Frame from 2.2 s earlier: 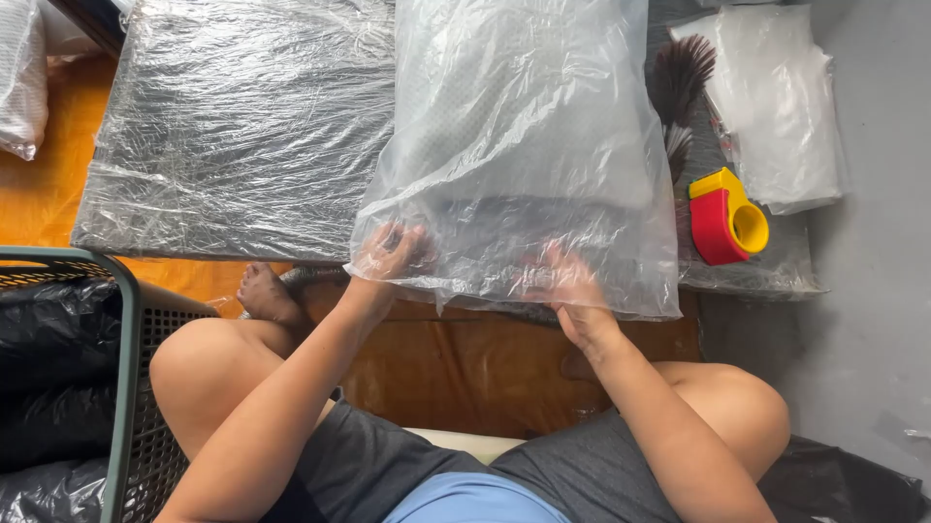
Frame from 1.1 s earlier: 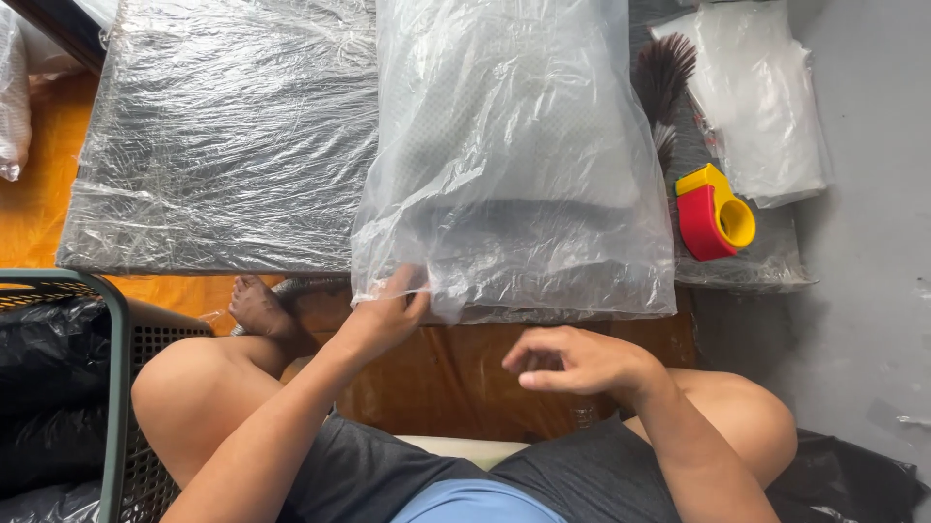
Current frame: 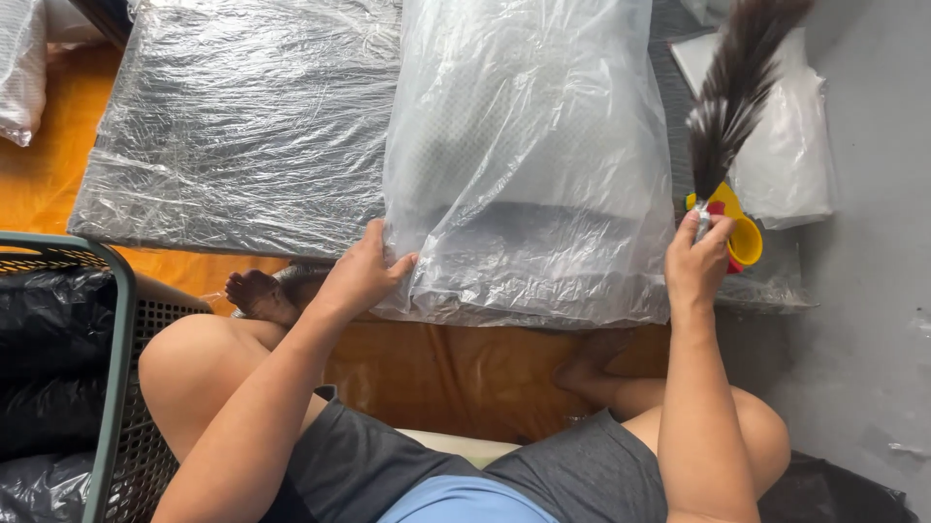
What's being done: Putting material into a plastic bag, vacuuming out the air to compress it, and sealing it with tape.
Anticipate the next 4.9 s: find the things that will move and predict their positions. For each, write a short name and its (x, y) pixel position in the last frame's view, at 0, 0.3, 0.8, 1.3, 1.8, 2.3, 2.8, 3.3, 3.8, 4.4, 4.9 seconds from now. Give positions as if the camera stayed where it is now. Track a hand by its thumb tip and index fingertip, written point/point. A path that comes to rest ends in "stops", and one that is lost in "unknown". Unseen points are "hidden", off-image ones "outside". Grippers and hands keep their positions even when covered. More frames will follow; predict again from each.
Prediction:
translucent plastic bag with white pillow: (527, 148) (518, 150) (540, 163) (540, 163) (540, 163) (540, 163) (516, 178) (516, 177) stops
dark feather duster with blue handle: (727, 109) (549, 154) (503, 236) (705, 154) (686, 165) (666, 172) stops
gray vacuum hose with nozzle: hidden hidden hidden hidden hidden hidden (530, 373) (447, 334) (467, 307) (498, 323) (492, 323)
left hand: (416, 260)/(387, 235) (411, 263)/(384, 241) (391, 259)/(365, 224) (415, 223)/(374, 214) (431, 237)/(375, 194) (420, 307)/(420, 226) (392, 235)/(395, 229) (380, 213)/(375, 218) (395, 233)/(373, 209) (401, 244)/(376, 231) (408, 257)/(383, 236)
right hand: (695, 217)/(704, 222) (604, 260)/(606, 249) (609, 291)/(608, 284) (693, 253)/(698, 243) (680, 255)/(674, 258) (580, 342)/(602, 301) (544, 413)/(539, 389) (433, 364)/(426, 291) (445, 313)/(439, 270) (488, 341)/(477, 310) (480, 346)/(468, 306)

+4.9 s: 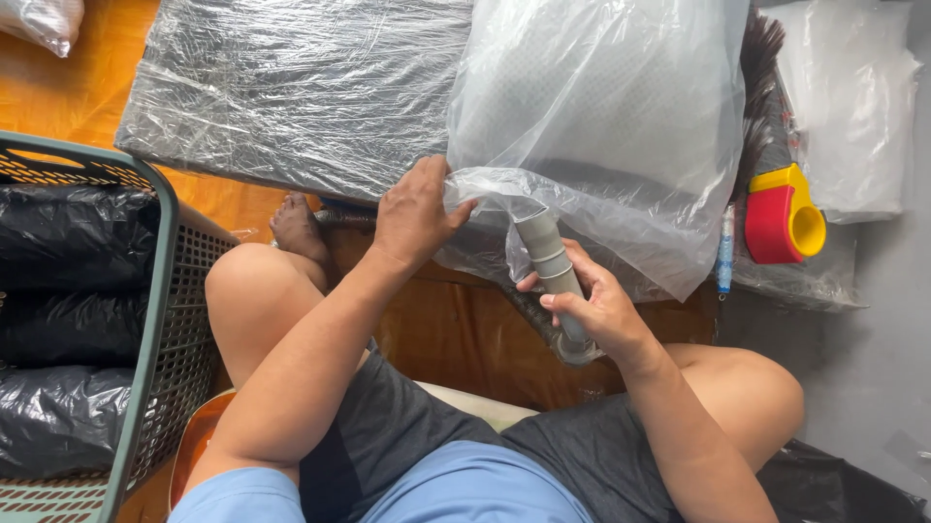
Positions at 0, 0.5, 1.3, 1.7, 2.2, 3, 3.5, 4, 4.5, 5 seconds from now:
gray vacuum hose with nozzle: (557, 279) (557, 273) (519, 262) (524, 258) (531, 259) (504, 268) (495, 257) stops
left hand: (469, 204)/(445, 179) (472, 193)/(462, 180) (471, 202)/(463, 188) (465, 201)/(464, 187) (467, 217)/(463, 193) (476, 216)/(472, 198) (483, 215)/(477, 194) (523, 235)/(488, 206) (515, 244)/(482, 211) (512, 244)/(480, 214)
right hand: (544, 300)/(532, 259) (545, 261)/(549, 242) (505, 248)/(534, 243) (501, 233)/(519, 252) (519, 218)/(522, 240) (502, 209)/(496, 227) (506, 203)/(498, 216) (523, 208)/(522, 197) (518, 221)/(508, 227) (514, 200)/(478, 241)

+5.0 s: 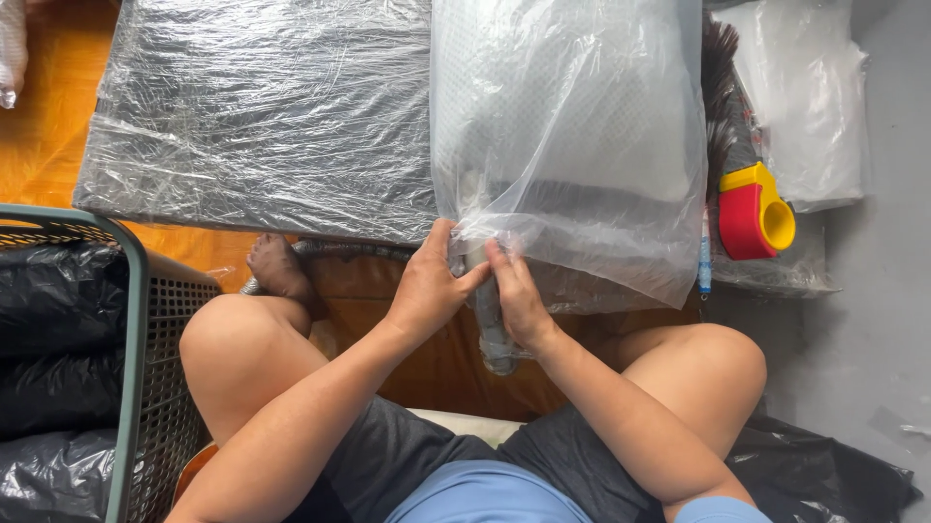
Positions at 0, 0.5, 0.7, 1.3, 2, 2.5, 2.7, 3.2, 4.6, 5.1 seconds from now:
translucent plastic bag with white pillow: (567, 137) (567, 131) (573, 132) (582, 128) (577, 123) (581, 125) (584, 126) (580, 125) (559, 131) (557, 130)
left hand: (495, 265)/(461, 237) (482, 258)/(458, 230) (438, 248)/(447, 222) (437, 177)/(419, 198) (453, 248)/(460, 235) (497, 231)/(475, 244) (501, 225)/(472, 229) (509, 229)/(486, 225) (517, 255)/(489, 233) (518, 252)/(489, 234)
right hand: (493, 223)/(462, 265) (496, 241)/(487, 258) (497, 233)/(479, 246) (495, 233)/(496, 243) (493, 237)/(500, 226) (494, 243)/(502, 213) (500, 239)/(492, 222) (521, 223)/(506, 212) (566, 238)/(593, 230) (584, 233)/(598, 222)

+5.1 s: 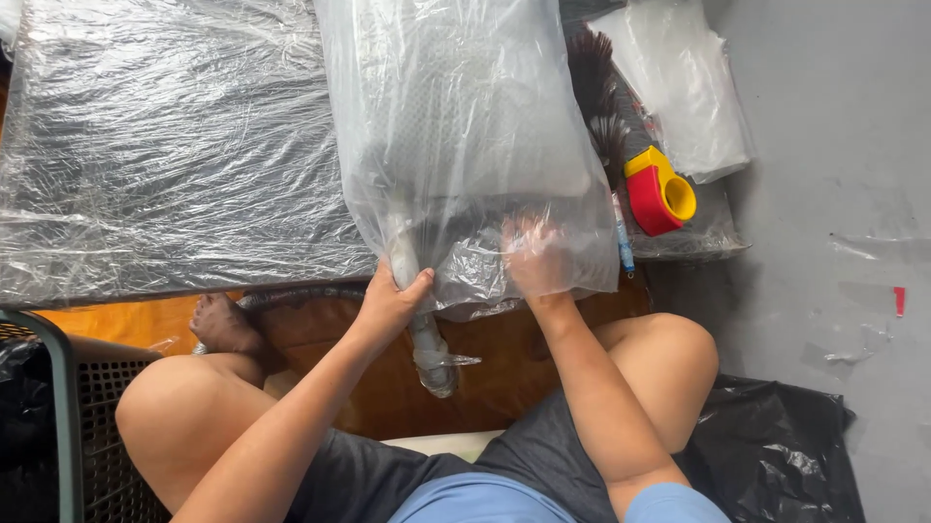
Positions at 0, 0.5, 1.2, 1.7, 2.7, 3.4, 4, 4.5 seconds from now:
right hand: (515, 233)/(524, 220) (533, 246)/(548, 229) (462, 283)/(451, 276) (515, 266)/(509, 247) (528, 285)/(534, 260) (517, 275)/(523, 268) (528, 295)/(513, 282) (545, 234)/(552, 245)

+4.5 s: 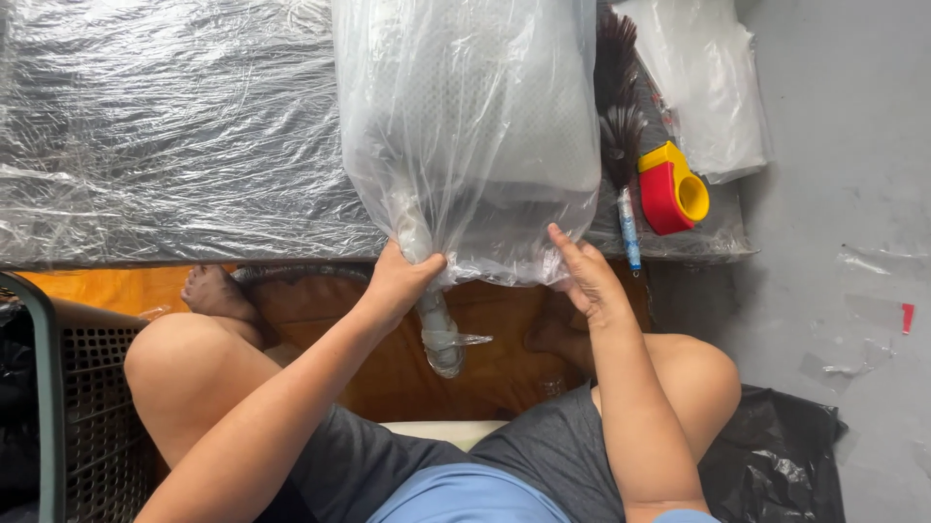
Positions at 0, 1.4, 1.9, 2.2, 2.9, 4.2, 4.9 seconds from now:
translucent plastic bag with white pillow: (470, 123) (459, 38) (469, 38) (487, 37) (476, 28) (409, 166) (470, 70)
gray vacuum hose with nozzle: (423, 267) (434, 277) (449, 271) (460, 273) (461, 278) (466, 266) (461, 303)
left hand: (453, 255)/(428, 237) (467, 258)/(433, 233) (484, 268)/(430, 242) (472, 290)/(431, 289) (410, 188)/(390, 189) outside (212, 522)/outside
right hand: (552, 223)/(555, 236) (437, 230)/(435, 234) (422, 235)/(428, 227) (431, 228)/(417, 234) (429, 227)/(438, 227) (447, 198)/(446, 196) (440, 257)/(445, 259)

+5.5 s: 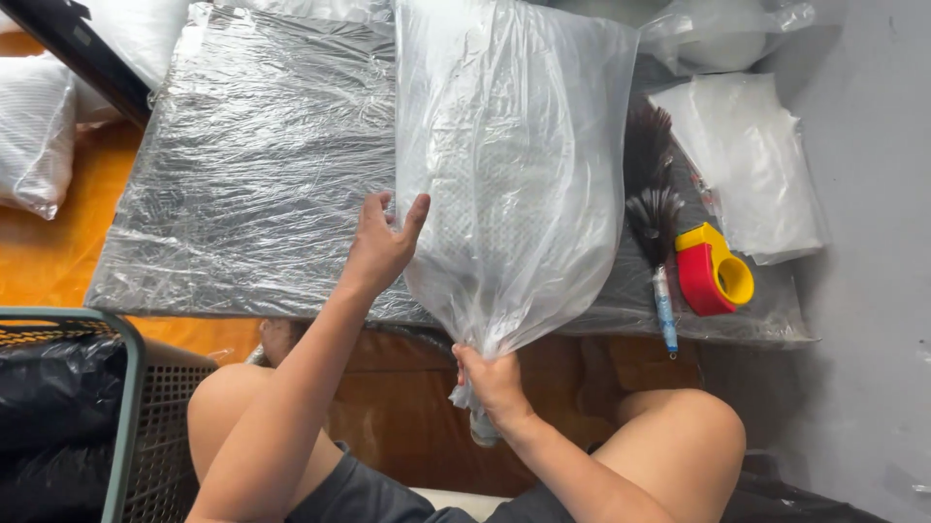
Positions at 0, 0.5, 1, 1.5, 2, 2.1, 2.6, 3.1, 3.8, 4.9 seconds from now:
translucent plastic bag with white pillow: (512, 167) (500, 166) (500, 176) (493, 173) (492, 176) (492, 176) (493, 179) (488, 191) stops
gray vacuum hose with nozzle: (482, 381) (464, 386) (463, 391) (466, 393) (458, 398) (457, 398) (457, 399) (462, 408) stops
left hand: (424, 208)/(384, 204) (434, 217)/(388, 208) (441, 222)/(393, 212) (484, 246)/(457, 185) (392, 171)/(392, 186) (385, 174)/(385, 184) (389, 171)/(392, 185) (383, 133)/(387, 157) (388, 95)/(389, 110) (387, 162)/(390, 179)
right hand: (460, 351)/(461, 354) (447, 359)/(446, 348) (445, 360)/(446, 361) (444, 363)/(445, 366) (439, 366)/(443, 356) (438, 367)/(442, 362) (439, 368)/(441, 359) (440, 377)/(443, 367) (442, 380)/(443, 378) (444, 377)/(443, 377)

